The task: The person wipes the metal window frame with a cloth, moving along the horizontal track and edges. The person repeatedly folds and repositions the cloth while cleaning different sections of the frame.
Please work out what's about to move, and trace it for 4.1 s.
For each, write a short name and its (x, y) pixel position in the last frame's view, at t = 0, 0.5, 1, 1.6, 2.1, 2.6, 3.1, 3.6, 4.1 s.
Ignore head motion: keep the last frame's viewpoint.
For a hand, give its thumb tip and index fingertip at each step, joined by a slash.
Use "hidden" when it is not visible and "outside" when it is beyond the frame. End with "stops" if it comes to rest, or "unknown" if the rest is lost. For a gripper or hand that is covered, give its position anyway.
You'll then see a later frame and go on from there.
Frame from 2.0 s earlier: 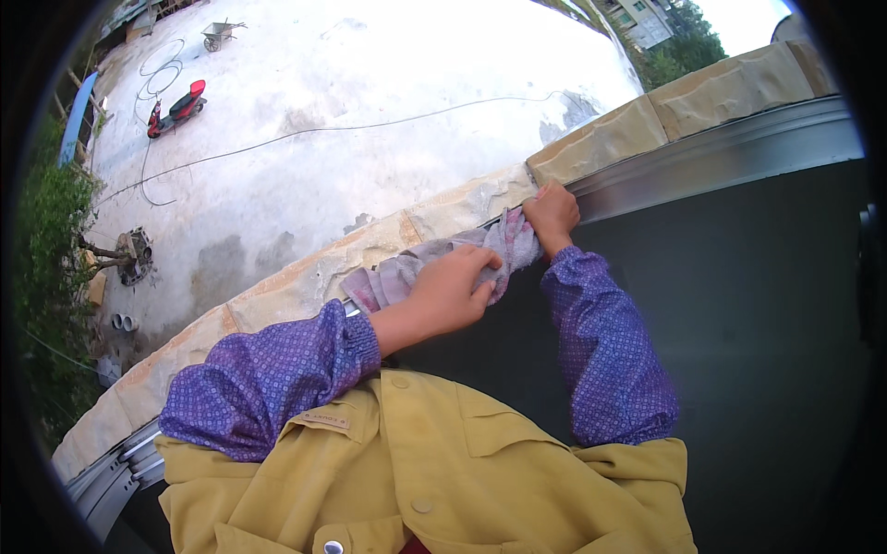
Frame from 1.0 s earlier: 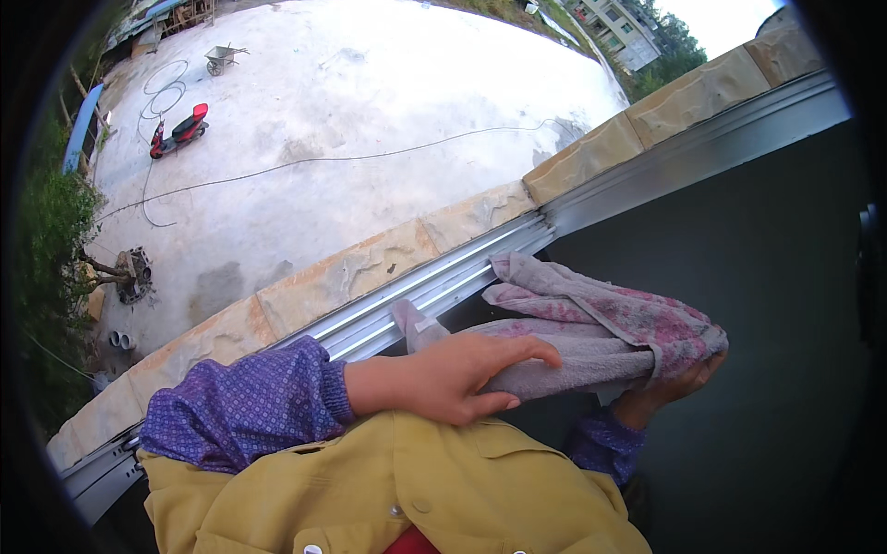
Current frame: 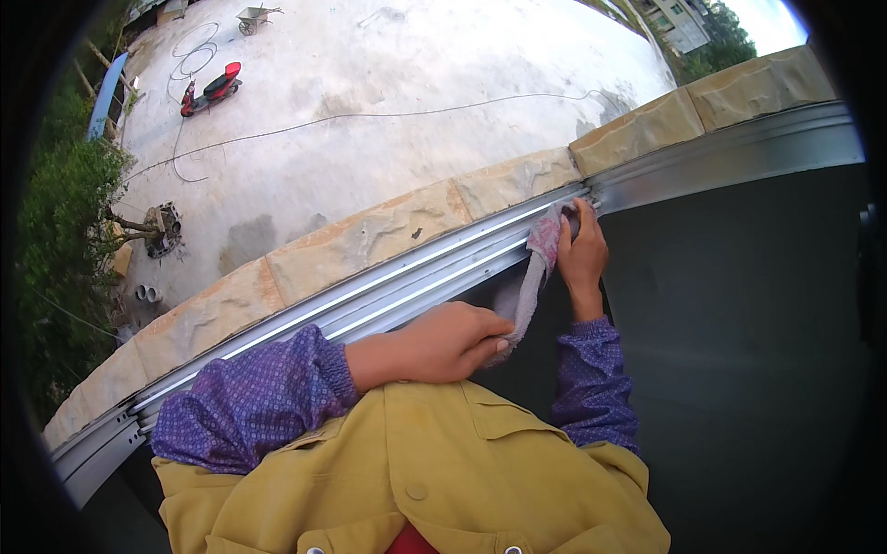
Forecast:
gray and pink cleaning cloth: (535, 270) (508, 283) (374, 325) (448, 306) (418, 402) (532, 312) (456, 317) (282, 407) (243, 409)
left hand: (501, 353)/(505, 342) (479, 359)/(493, 347) (372, 414)/(392, 398) (418, 405)/(433, 390) (401, 417)/(409, 408) (481, 381)/(494, 372) (422, 387)/(435, 371) (267, 456)/(272, 443) (222, 488)/(227, 477)
right hand: (570, 216)/(582, 200) (530, 232)/(532, 198) (397, 298)/(393, 256) (475, 262)/(487, 220) (338, 344)/(330, 324) (582, 246)/(583, 230) (492, 280)/(496, 249) (292, 370)/(285, 346) (285, 340)/(283, 327)

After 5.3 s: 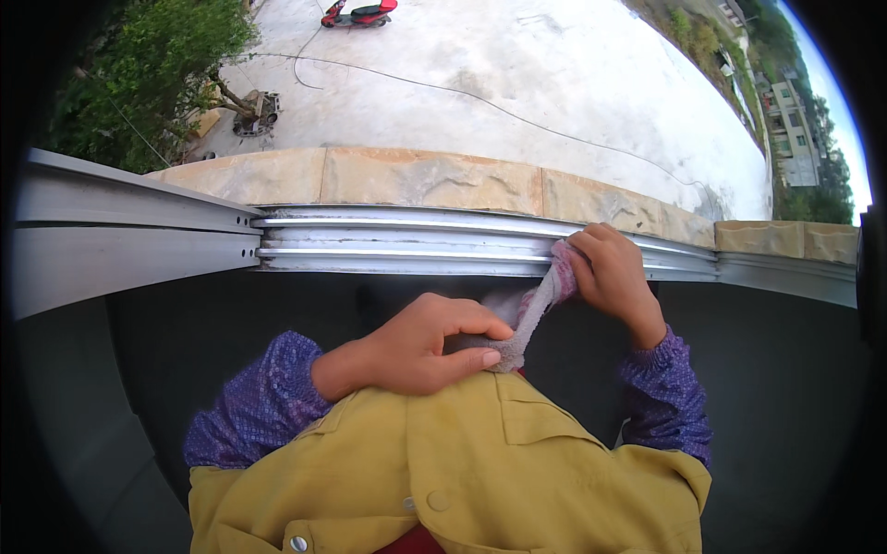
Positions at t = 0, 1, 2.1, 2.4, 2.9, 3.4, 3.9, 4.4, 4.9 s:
gray and pink cleaning cloth: (534, 305) (594, 326) (522, 272) (367, 272) (410, 276) (394, 284) (384, 295) (334, 298) (320, 266)
left hand: (494, 361)/(509, 345) (470, 374)/(490, 362) (464, 346)/(480, 319) (381, 368)/(392, 343) (354, 360)/(355, 335) (295, 292)/(283, 285) (349, 294)/(336, 280) (317, 285)/(317, 271) (343, 272)/(322, 250)
right hand: (568, 254)/(570, 249) (688, 254)/(668, 268) (553, 223)/(535, 196) (375, 219)/(366, 188) (420, 216)/(420, 188) (490, 271)/(484, 223) (398, 326)/(392, 289) (384, 345)/(344, 300) (390, 319)/(370, 301)

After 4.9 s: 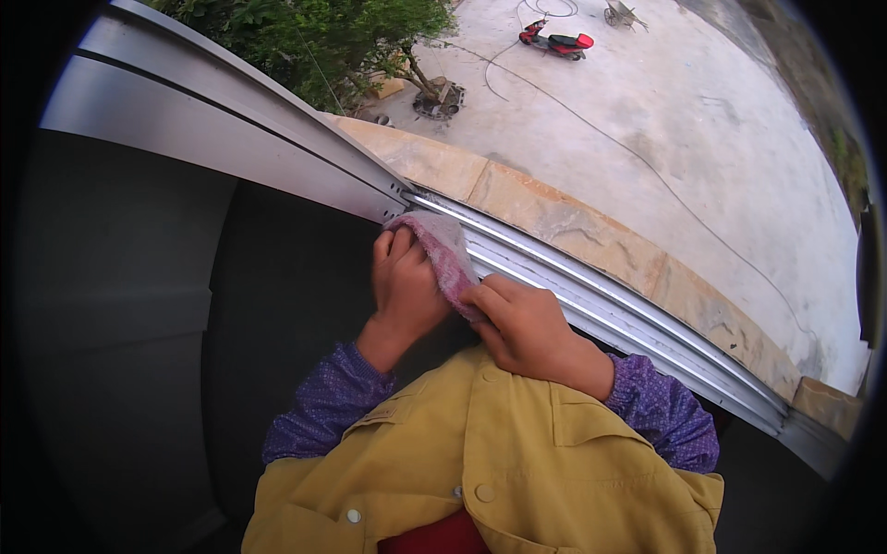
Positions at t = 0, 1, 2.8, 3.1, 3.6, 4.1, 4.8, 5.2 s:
gray and pink cleaning cloth: (443, 253) (484, 261) (548, 299) (540, 294) (549, 296) (504, 268) (434, 234) (493, 275)
left hand: (461, 268)/(452, 242) (507, 289)/(499, 263) (542, 250)/(568, 251) (560, 246)/(581, 255) (536, 244)/(551, 239) (501, 234)/(519, 222) (421, 192)/(440, 189) (494, 236)/(512, 233)
right hand: (480, 324)/(471, 301) (516, 326)/(507, 310) (548, 348)/(553, 345) (570, 358)/(575, 358) (581, 357)/(586, 355) (580, 356)/(585, 355) (609, 383)/(613, 382) (609, 377)/(614, 374)

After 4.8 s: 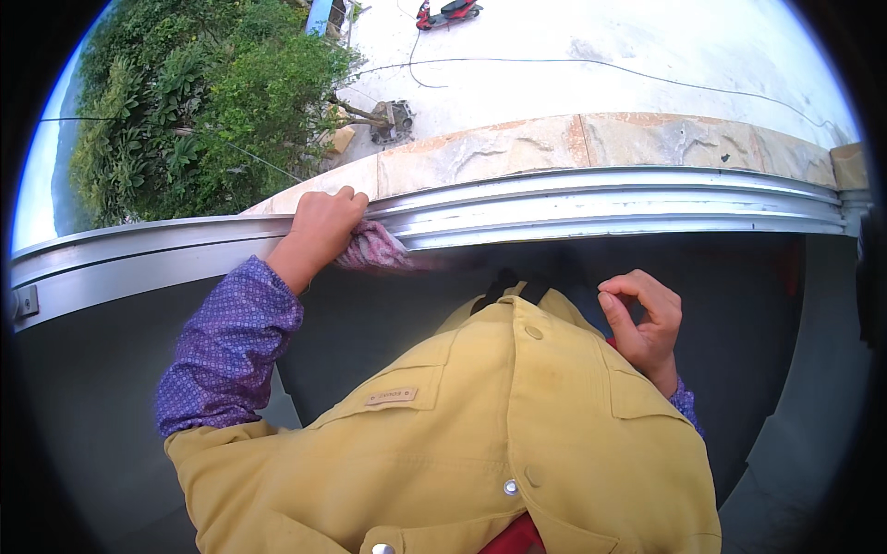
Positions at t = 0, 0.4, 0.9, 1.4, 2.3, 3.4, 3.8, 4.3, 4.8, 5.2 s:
gray and pink cleaning cloth: (374, 247) (428, 251) (515, 240) (475, 291) (474, 274) (579, 261) (554, 252) (582, 242) (659, 226) (677, 233)
left hand: (342, 221)/(353, 209) (408, 218)/(419, 205) (491, 202)/(507, 190) (453, 295)/(433, 286) (424, 249)/(434, 239) (560, 205)/(584, 193) (497, 202)/(506, 183) (568, 197)/(585, 184) (671, 167)/(679, 168) (700, 166)/(706, 163)
right hand: (604, 291)/(606, 287) (601, 284)/(603, 278) (619, 293)/(619, 289) (539, 306)/(541, 280) (502, 314)/(520, 316) (540, 325)/(563, 329) (549, 320)/(571, 325) (548, 314)/(570, 320) (586, 292)/(606, 300) (633, 284)/(648, 287)

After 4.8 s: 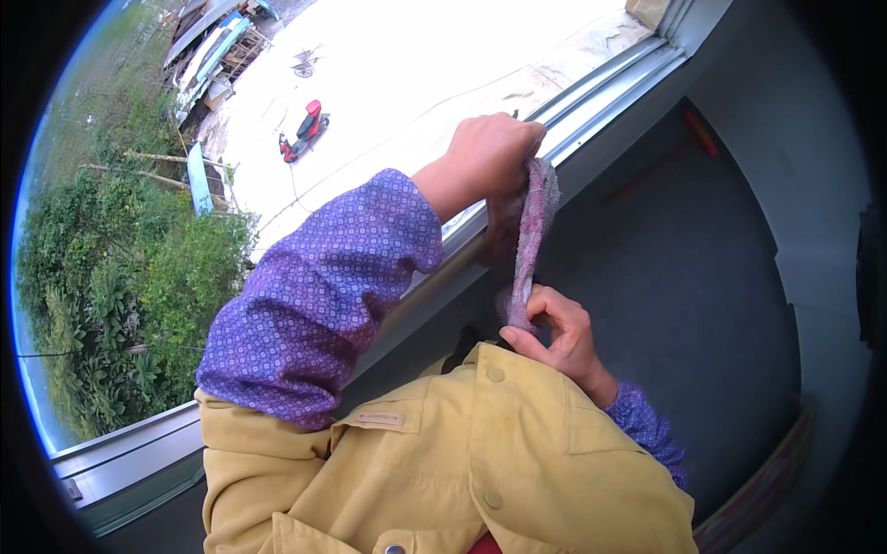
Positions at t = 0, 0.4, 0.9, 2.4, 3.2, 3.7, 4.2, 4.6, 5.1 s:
gray and pink cleaning cloth: (532, 222) (553, 214) (516, 249) (431, 330) (447, 331) (438, 342) (416, 344) (393, 333) (415, 337)
left hand: (512, 158)/(520, 154) (541, 134)/(544, 126) (480, 188)/(491, 177) (398, 300)/(402, 264) (385, 282)/(395, 266) (372, 309)/(378, 287) (366, 327)/(338, 322) (348, 318)/(345, 311) (366, 318)/(365, 302)
right hand: (503, 331)/(526, 325) (534, 297)/(551, 288) (508, 343)/(534, 336) (487, 439)/(501, 419) (495, 425)/(508, 403) (487, 428)/(498, 407) (477, 407)/(487, 389) (460, 414)/(467, 396) (463, 405)/(470, 385)

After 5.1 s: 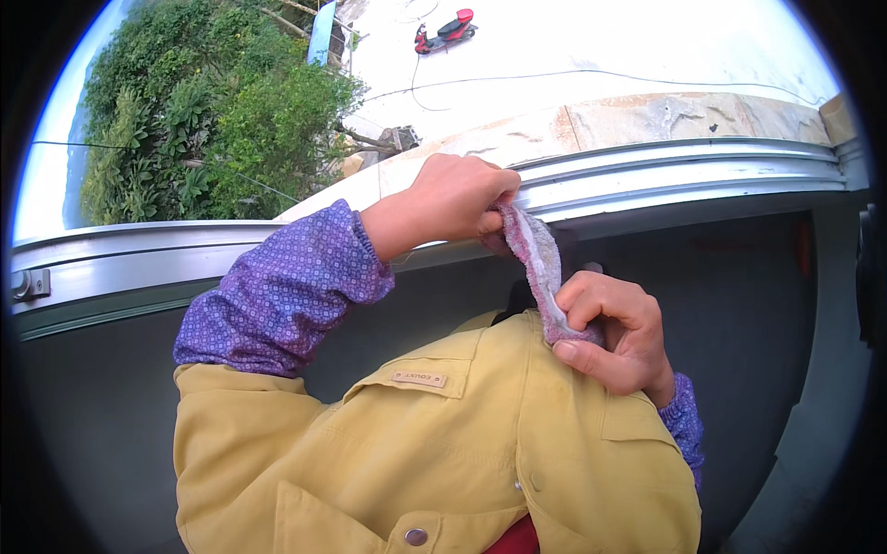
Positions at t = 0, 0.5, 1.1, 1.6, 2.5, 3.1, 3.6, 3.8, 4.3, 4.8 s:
gray and pink cleaning cloth: (535, 260) (432, 284) (498, 253) (447, 253) (424, 243) (426, 230) (475, 226) (551, 219) (516, 221) (446, 270)
left hand: (481, 217)/(489, 201) (391, 250)/(392, 231) (459, 208)/(464, 195) (377, 255)/(358, 247) (373, 275)/(361, 271) (378, 282)/(363, 275) (414, 276)/(401, 266) (487, 274)/(479, 257) (455, 276)/(453, 267) (397, 320)/(405, 315)
right hand: (560, 352)/(579, 335) (473, 353)/(484, 337) (524, 337)/(540, 327) (544, 184)/(535, 169) (452, 204)/(463, 178) (479, 183)/(476, 167) (496, 181)/(487, 150) (582, 167)/(580, 132) (532, 163)/(531, 158) (529, 231)/(523, 220)

